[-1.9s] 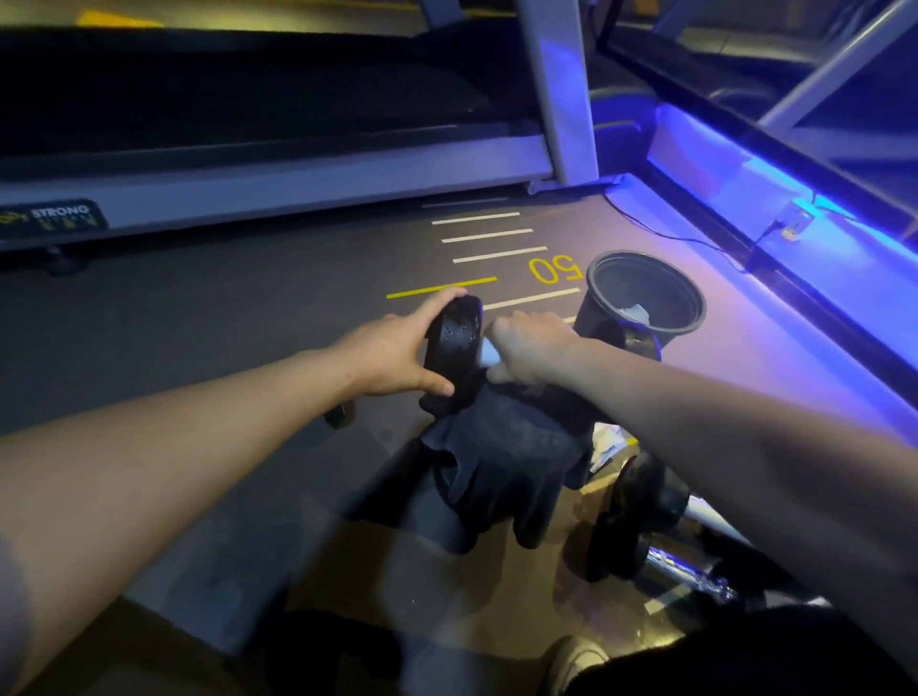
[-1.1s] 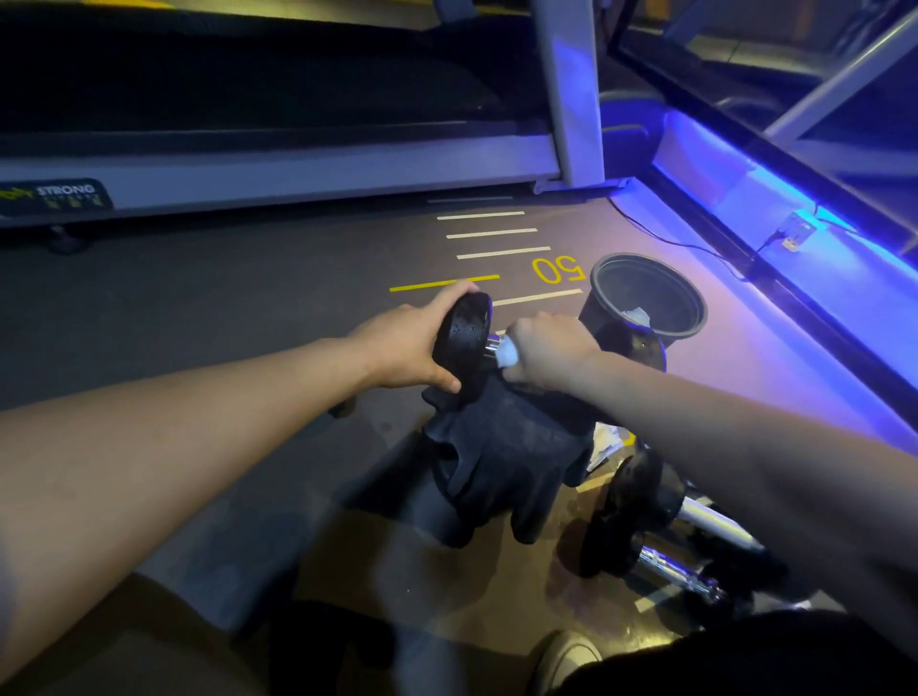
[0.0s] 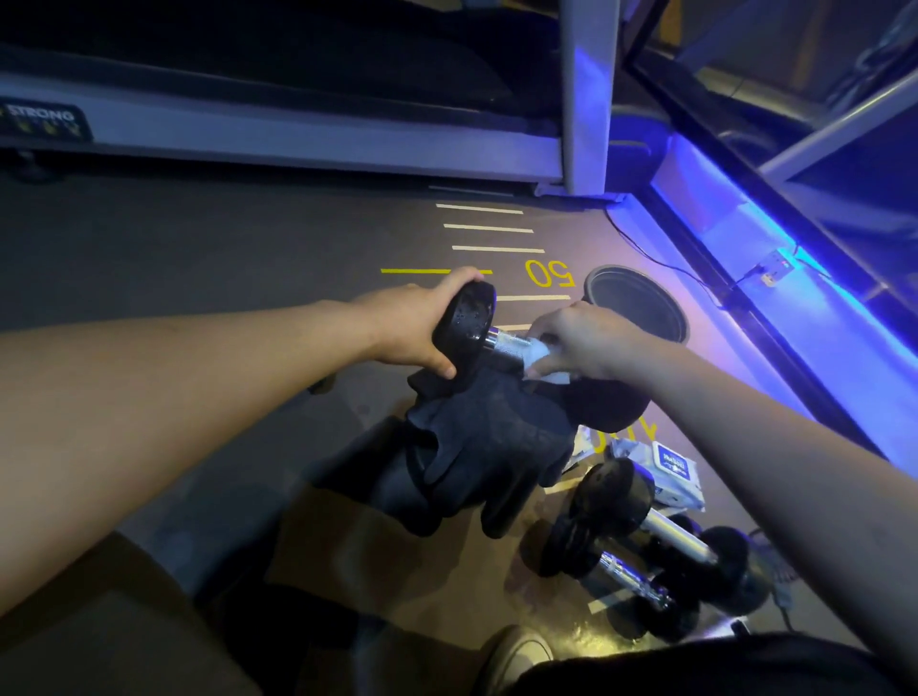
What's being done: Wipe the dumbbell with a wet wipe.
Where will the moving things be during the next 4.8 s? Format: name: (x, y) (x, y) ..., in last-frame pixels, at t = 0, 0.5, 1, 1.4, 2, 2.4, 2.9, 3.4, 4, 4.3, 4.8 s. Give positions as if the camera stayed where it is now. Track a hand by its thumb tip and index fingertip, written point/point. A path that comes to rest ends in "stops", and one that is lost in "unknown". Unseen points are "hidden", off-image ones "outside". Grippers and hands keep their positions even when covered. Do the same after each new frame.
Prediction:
black dumbbell with chrome handle: (528, 353) (534, 352) (534, 354) (532, 353) (527, 354) (526, 355) (525, 351) (531, 350) (533, 355) (525, 359) (492, 320)
white wet wipe: (538, 357) (567, 370) (560, 364) (565, 369) (569, 365) (558, 367) (577, 335) (659, 322) (652, 347) (655, 369) (623, 331)
left hand: (457, 375)/(477, 272) (458, 372)/(477, 268) (460, 371)/(480, 270) (459, 372)/(481, 267) (459, 374)/(483, 273) (457, 381)/(483, 279) (458, 372)/(482, 272) (487, 351)/(479, 277) (518, 335)/(468, 269) (494, 349)/(469, 295) (449, 317)/(423, 238)
right hand: (521, 376)/(536, 345) (567, 393)/(577, 371) (557, 385)/(579, 364) (562, 392)/(569, 372) (566, 388)/(578, 371) (557, 384)/(574, 361) (564, 353)/(577, 338) (631, 327)/(639, 331) (593, 363)/(595, 364) (585, 385)/(607, 377) (561, 347)/(592, 329)

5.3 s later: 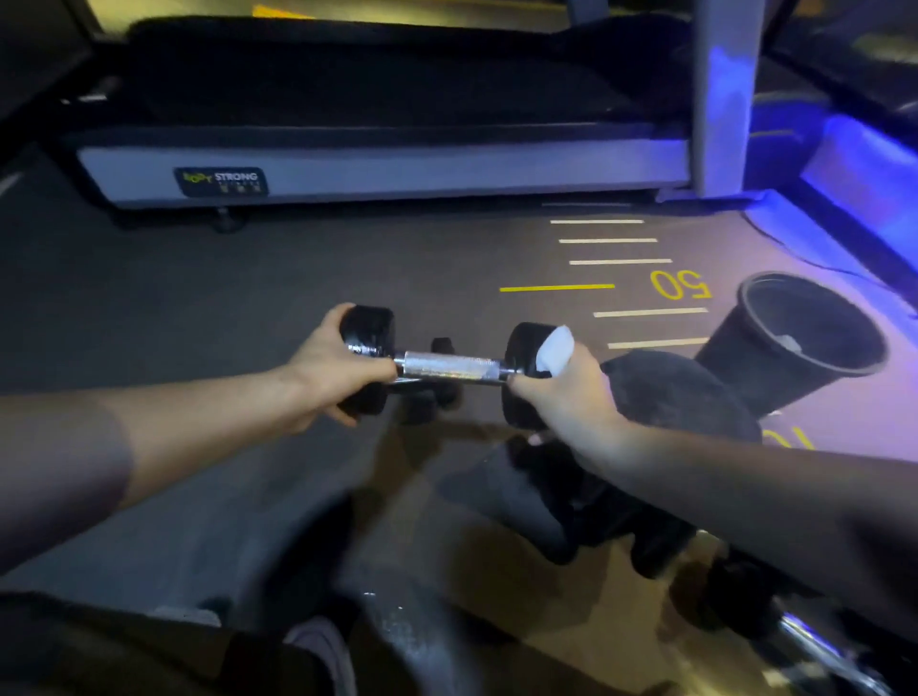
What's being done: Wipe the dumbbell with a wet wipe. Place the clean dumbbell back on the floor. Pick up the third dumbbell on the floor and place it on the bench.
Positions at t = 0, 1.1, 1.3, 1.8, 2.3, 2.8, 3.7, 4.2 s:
black dumbbell with chrome handle: (449, 367) (407, 443) (411, 440) (425, 450) stops
black dumbbell with chrome handle: (818, 646) (818, 646) (818, 646) (818, 646) (818, 646) (818, 646) (861, 591) (884, 603)
white wet wipe: (555, 350) (464, 405) (473, 401) (695, 289) outside outside (908, 570) (854, 553)
left hand: (401, 372)/(371, 307) (367, 440)/(333, 413) (355, 429)/(321, 395) (561, 326)/(563, 244) (888, 561)/(885, 489) (881, 601)/(828, 494) (889, 578)/(845, 492) (875, 559)/(842, 483)
right hand: (509, 378)/(541, 368) (454, 412)/(474, 399) (472, 409)/(482, 403) (696, 317)/(699, 281) outside outside outside (855, 570)/(834, 545)

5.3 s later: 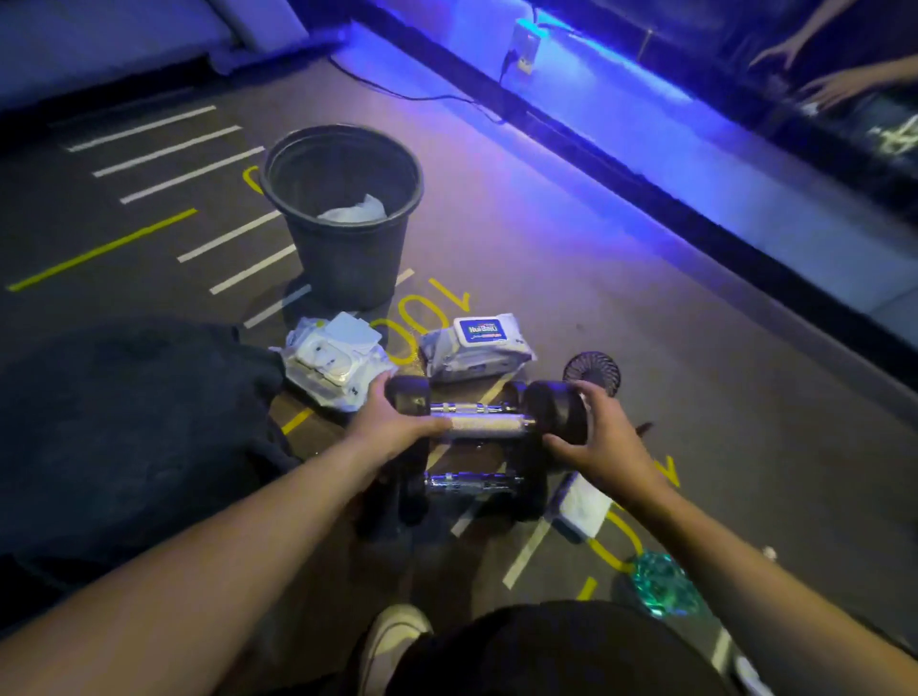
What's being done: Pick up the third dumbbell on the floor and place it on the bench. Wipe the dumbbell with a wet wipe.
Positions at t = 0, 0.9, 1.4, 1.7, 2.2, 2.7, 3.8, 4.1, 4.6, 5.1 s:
black dumbbell with chrome handle: (485, 425) (476, 431) (187, 314) outside outside outside outside outside outside outside
left hand: (449, 423)/(391, 373) (429, 443)/(398, 390) (90, 328)/outside outside outside outside outside outside outside outside
right hand: (539, 448)/(566, 390) (532, 438)/(578, 386) (374, 299)/(433, 197) (53, 287)/(121, 106) (187, 385)/(225, 283) (175, 374)/(197, 269) (126, 356)/(176, 243) (88, 347)/(151, 228) outside outside

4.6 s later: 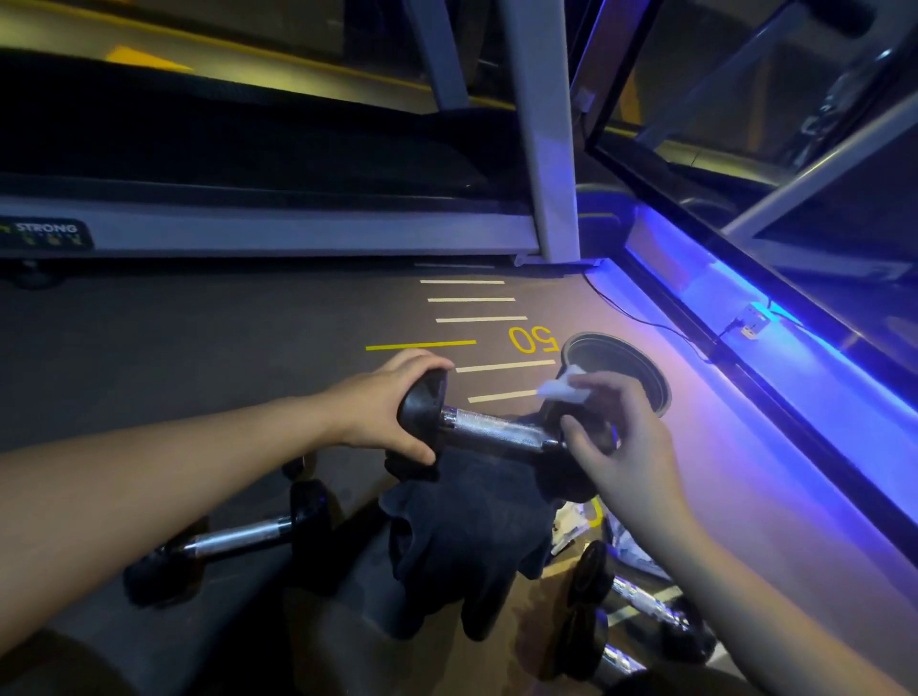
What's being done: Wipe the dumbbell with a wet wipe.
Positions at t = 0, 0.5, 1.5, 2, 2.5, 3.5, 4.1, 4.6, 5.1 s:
white wet wipe: (564, 387) (461, 422) (456, 421) (446, 422) (445, 419) (482, 429) (477, 427) (476, 428) (447, 420)
right hand: (565, 424)/(579, 389) (480, 402)/(471, 377) (440, 438)/(444, 411) (445, 430)/(455, 406) (448, 443)/(455, 440) (492, 449)/(497, 424) (487, 427)/(495, 413) (488, 449)/(498, 457) (443, 432)/(455, 404)

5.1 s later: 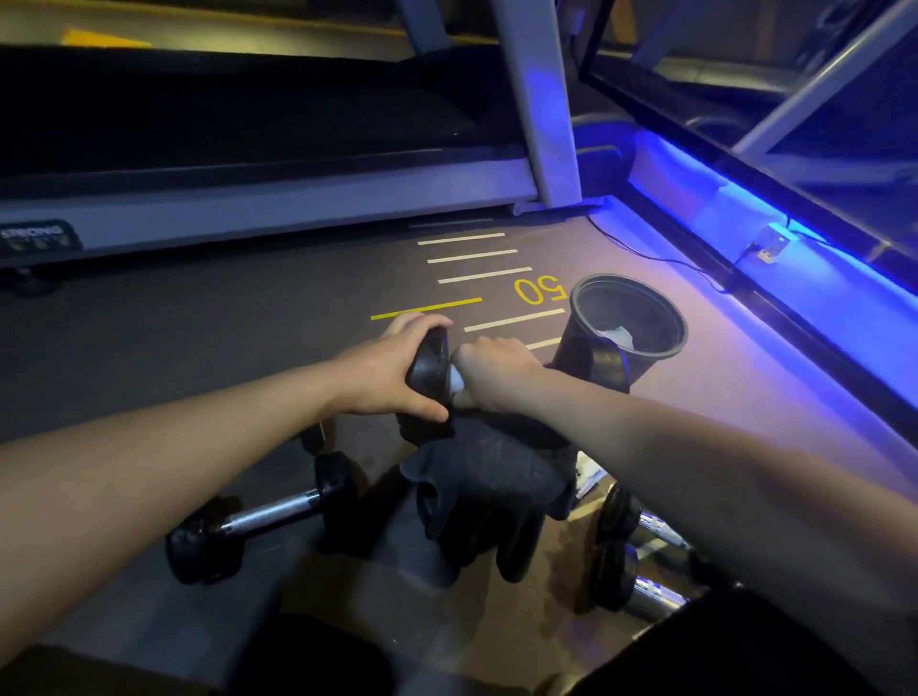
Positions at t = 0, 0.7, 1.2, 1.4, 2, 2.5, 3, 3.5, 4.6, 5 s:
black dumbbell with chrome handle: (509, 382) (506, 384) (509, 379) (515, 376) (519, 379) (518, 380) (519, 381) (516, 382) (463, 375) (317, 359)
white wet wipe: (456, 379) (512, 384) (537, 382) (541, 381) (547, 388) (552, 393) (547, 391) (595, 343) (550, 335) (392, 327)
left hand: (444, 419)/(450, 320) (448, 421)/(452, 321) (450, 413)/(450, 317) (450, 410)/(449, 315) (452, 412)/(448, 319) (449, 420)/(444, 317) (452, 425)/(448, 321) (460, 410)/(451, 324) (413, 384)/(386, 361) (233, 373)/(190, 327)
right hand: (454, 391)/(463, 362) (516, 422)/(522, 362) (534, 413)/(546, 375) (542, 415)/(548, 386) (545, 393)/(567, 388) (544, 418)/(558, 385) (544, 423)/(559, 394) (577, 352)/(588, 341) (529, 369)/(545, 361) (361, 350)/(395, 328)

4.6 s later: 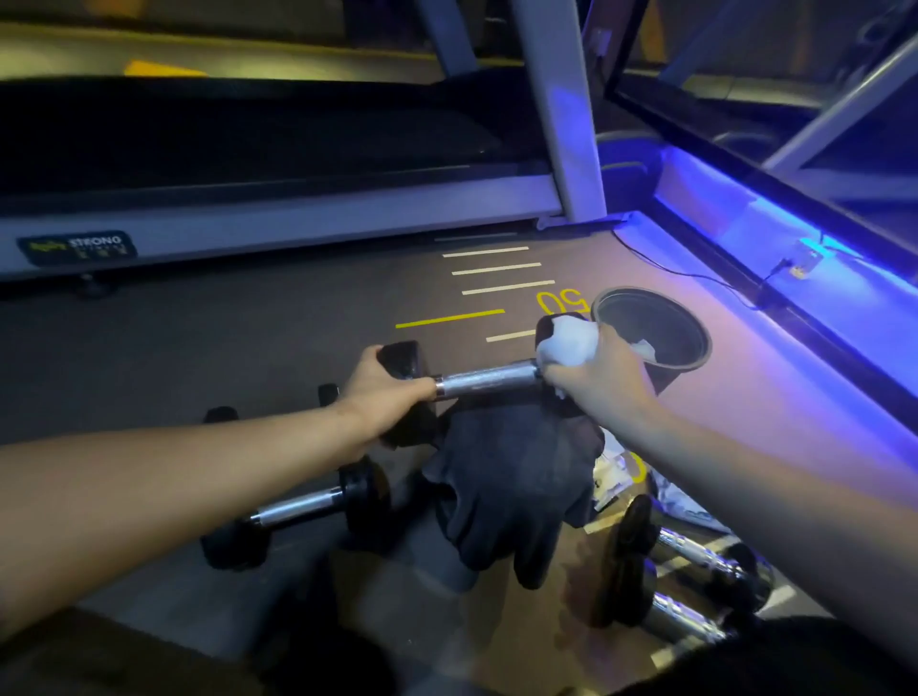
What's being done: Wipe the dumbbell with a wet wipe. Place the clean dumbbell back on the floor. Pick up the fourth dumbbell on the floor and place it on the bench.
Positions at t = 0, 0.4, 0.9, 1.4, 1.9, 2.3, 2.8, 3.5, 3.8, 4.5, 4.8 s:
black dumbbell with chrome handle: (485, 380) (348, 361) (284, 418) (296, 443) (292, 439) (298, 445) (298, 445) (298, 445) hidden hidden hidden
white wet wipe: (569, 342) (424, 331) (347, 386) (343, 412) (346, 400) (388, 380) (707, 421) (752, 631) (747, 643) (693, 585) (687, 583)
left hand: (437, 385)/(412, 363) (274, 368)/(237, 326) (209, 423)/(179, 386) (231, 463)/(208, 408) (225, 438)/(200, 377) (304, 405)/(297, 332) (540, 452)/(549, 375) (659, 613)/(651, 548) (664, 633)/(634, 552) (656, 621)/(629, 552) (657, 615)/(629, 551)
right hand: (549, 374)/(564, 367) (389, 352)/(422, 333) (324, 406)/(352, 380) (330, 432)/(359, 411) (339, 403)/(351, 392) (382, 389)/(388, 384) (696, 440)/(698, 417) (743, 650)/(751, 623) (746, 666)/(746, 630) (725, 623)/(732, 603) (678, 591)/(678, 568)

